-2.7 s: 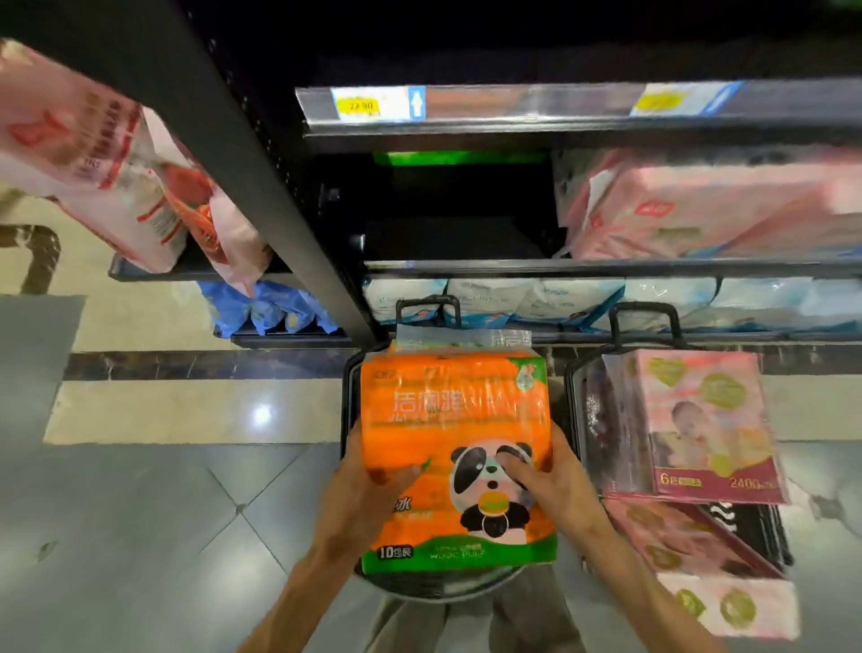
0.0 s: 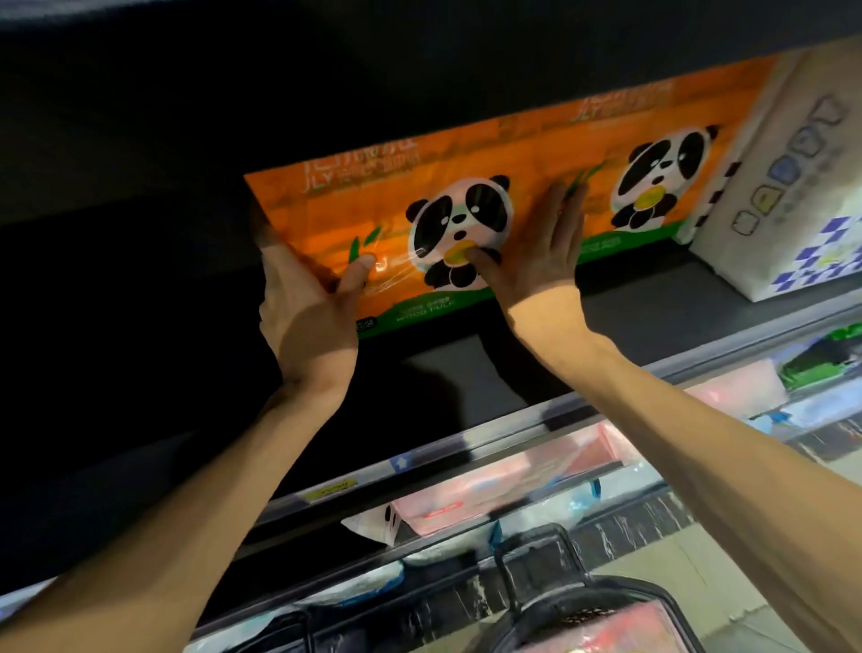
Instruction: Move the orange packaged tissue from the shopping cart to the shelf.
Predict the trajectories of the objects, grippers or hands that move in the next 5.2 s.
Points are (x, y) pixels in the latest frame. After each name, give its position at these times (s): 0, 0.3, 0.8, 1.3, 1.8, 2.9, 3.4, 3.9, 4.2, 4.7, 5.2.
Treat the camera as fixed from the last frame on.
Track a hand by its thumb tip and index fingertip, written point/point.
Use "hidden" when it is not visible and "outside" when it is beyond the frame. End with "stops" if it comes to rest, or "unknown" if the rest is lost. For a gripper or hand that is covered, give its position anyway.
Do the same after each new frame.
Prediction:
orange panda tissue pack: (401, 222) (401, 218) (402, 218) (375, 233) stops
left hand: (371, 244)/(276, 217) (373, 242)/(280, 212) (372, 247)/(286, 214) (320, 341)/(257, 267) outside/(145, 565) outside outside outside outside outside outside/(143, 574)
right hand: (463, 243)/(560, 198) (461, 245)/(565, 195) (501, 229)/(577, 192) (476, 321)/(529, 222) outside/(303, 491) outside outside outside outside outside outside

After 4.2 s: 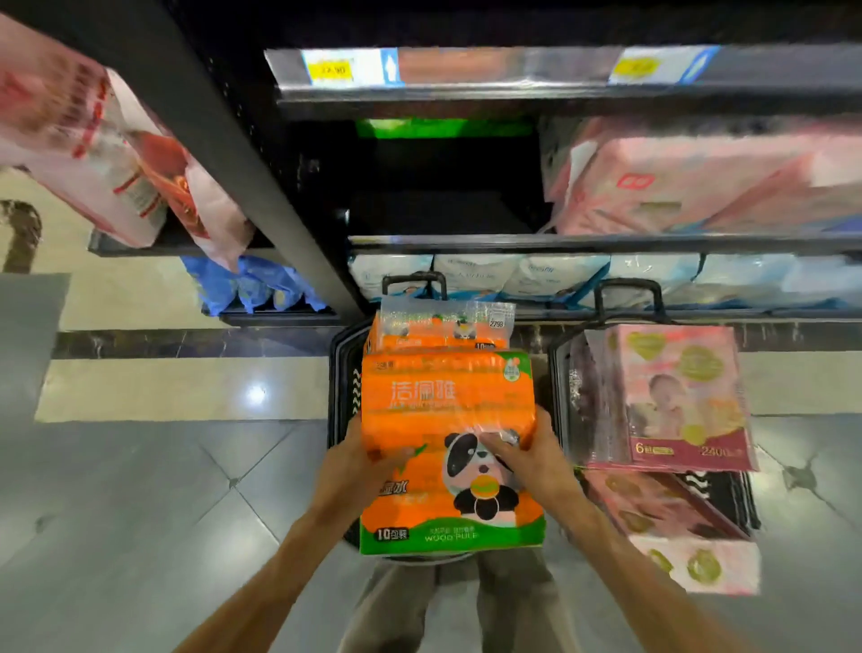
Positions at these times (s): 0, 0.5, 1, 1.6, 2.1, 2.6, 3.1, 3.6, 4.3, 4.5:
orange panda tissue pack: (450, 451) (720, 246) outside outside outside outside outside stops
left hand: (409, 445)/(387, 422) (584, 274)/(522, 184) outside outside outside outside outside (643, 126)/(651, 17) (393, 406)/(361, 343) (392, 387)/(360, 322)
right hand: (484, 438)/(516, 411) (709, 294)/(778, 240) outside outside outside outside outside (674, 142)/(733, 30) (475, 386)/(512, 317) (480, 379)/(511, 323)

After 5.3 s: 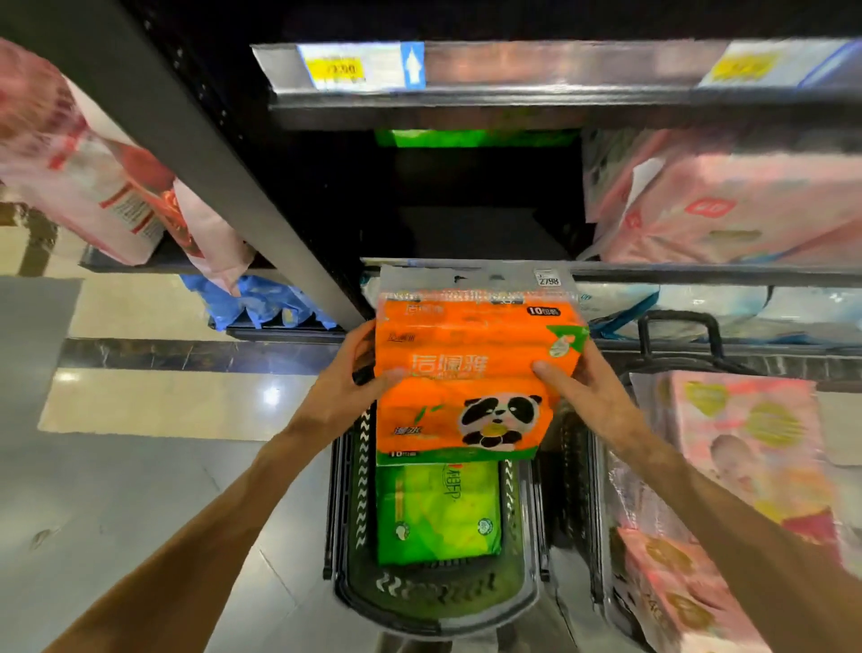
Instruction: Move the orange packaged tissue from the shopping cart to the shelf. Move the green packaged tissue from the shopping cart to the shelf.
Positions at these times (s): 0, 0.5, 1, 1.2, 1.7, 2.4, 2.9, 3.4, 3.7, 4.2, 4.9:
orange panda tissue pack: (471, 377) (711, 297) hidden hidden outside outside outside outside stops
left hand: (402, 369)/(384, 322) (631, 303)/(549, 134) unknown
right hand: (538, 371)/(547, 331) (816, 332)/outside unknown

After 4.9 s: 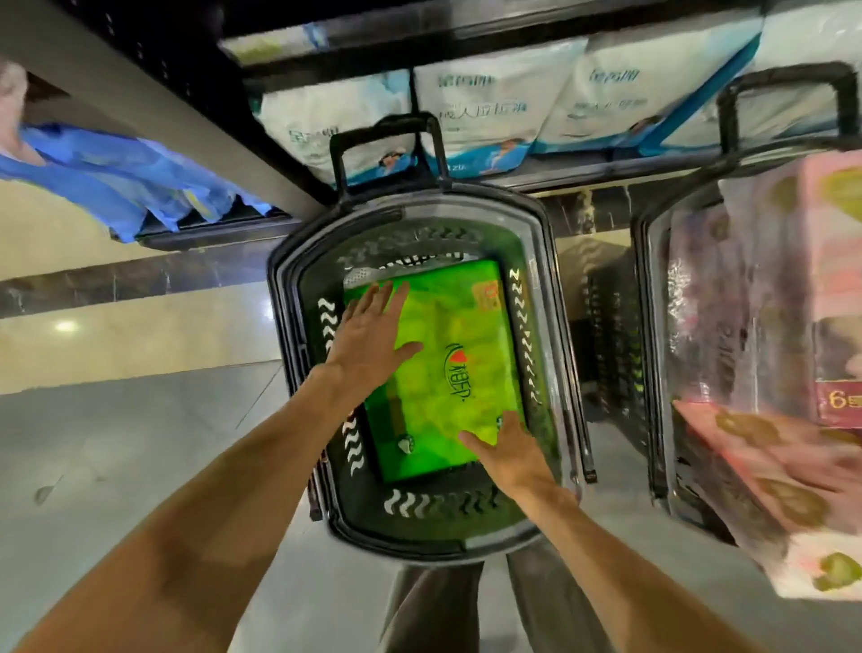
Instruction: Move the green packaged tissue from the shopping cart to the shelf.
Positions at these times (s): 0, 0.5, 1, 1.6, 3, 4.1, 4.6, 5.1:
green tissue pack: (438, 368) (440, 362) (443, 364) (442, 403) hidden hidden hidden hidden
left hand: (422, 343)/(402, 279) (430, 331)/(418, 262) (433, 325)/(427, 265) (425, 337)/(410, 248) unknown
right hand: (460, 431)/(507, 411) (451, 418)/(472, 441) (456, 416)/(464, 435) (470, 468)/(479, 467) unknown

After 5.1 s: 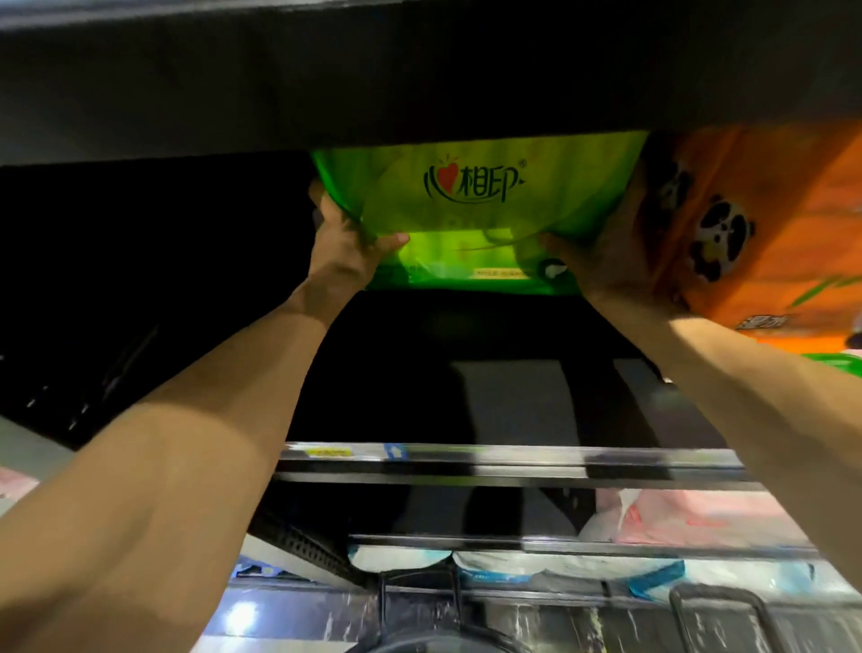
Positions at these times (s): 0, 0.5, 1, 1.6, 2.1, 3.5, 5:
green tissue pack: outside outside outside outside outside outside (483, 652)
left hand: (399, 235)/(327, 187) (404, 226)/(308, 182) (420, 376)/(389, 299) outside outside outside outside
right hand: (541, 239)/(640, 171) (527, 219)/(628, 160) (502, 373)/(568, 317) outside outside outside outside

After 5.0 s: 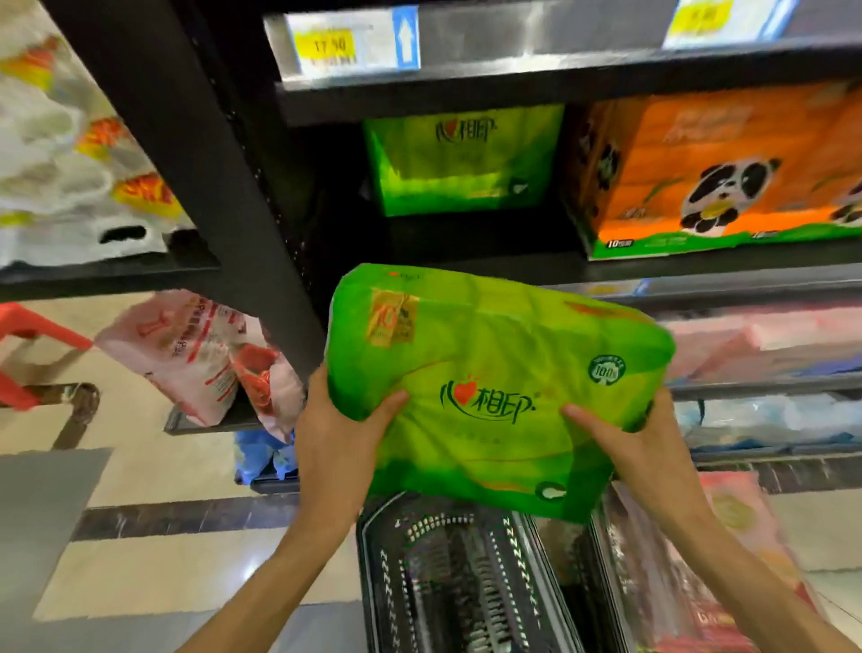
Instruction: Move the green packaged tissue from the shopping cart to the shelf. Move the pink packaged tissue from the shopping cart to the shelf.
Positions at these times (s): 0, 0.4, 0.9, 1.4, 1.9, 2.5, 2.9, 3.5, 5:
green tissue pack: (492, 390) (518, 241) (476, 208) (468, 204) (470, 179) (462, 180) (457, 175) (457, 175) hidden
pink baby-print tissue pack: (734, 552) (734, 552) (734, 552) (734, 552) (734, 552) (734, 552) (734, 552) (734, 552) (710, 558)
left hand: (403, 393)/(344, 356) (412, 299)/(332, 265) (412, 242)/(349, 222) (428, 248)/(344, 212) (430, 215)/(359, 169) (434, 218)/(359, 174) (504, 281)/(485, 227) (691, 479)/(670, 426) (711, 560)/(657, 529)
right hand: (571, 416)/(610, 374) (614, 295)/(689, 222) (561, 231)/(614, 177) (526, 244)/(577, 200) (523, 211)/(587, 155) (522, 214)/(587, 157) (542, 293)/(567, 221) (760, 505)/(791, 449) (747, 557)/(760, 541)

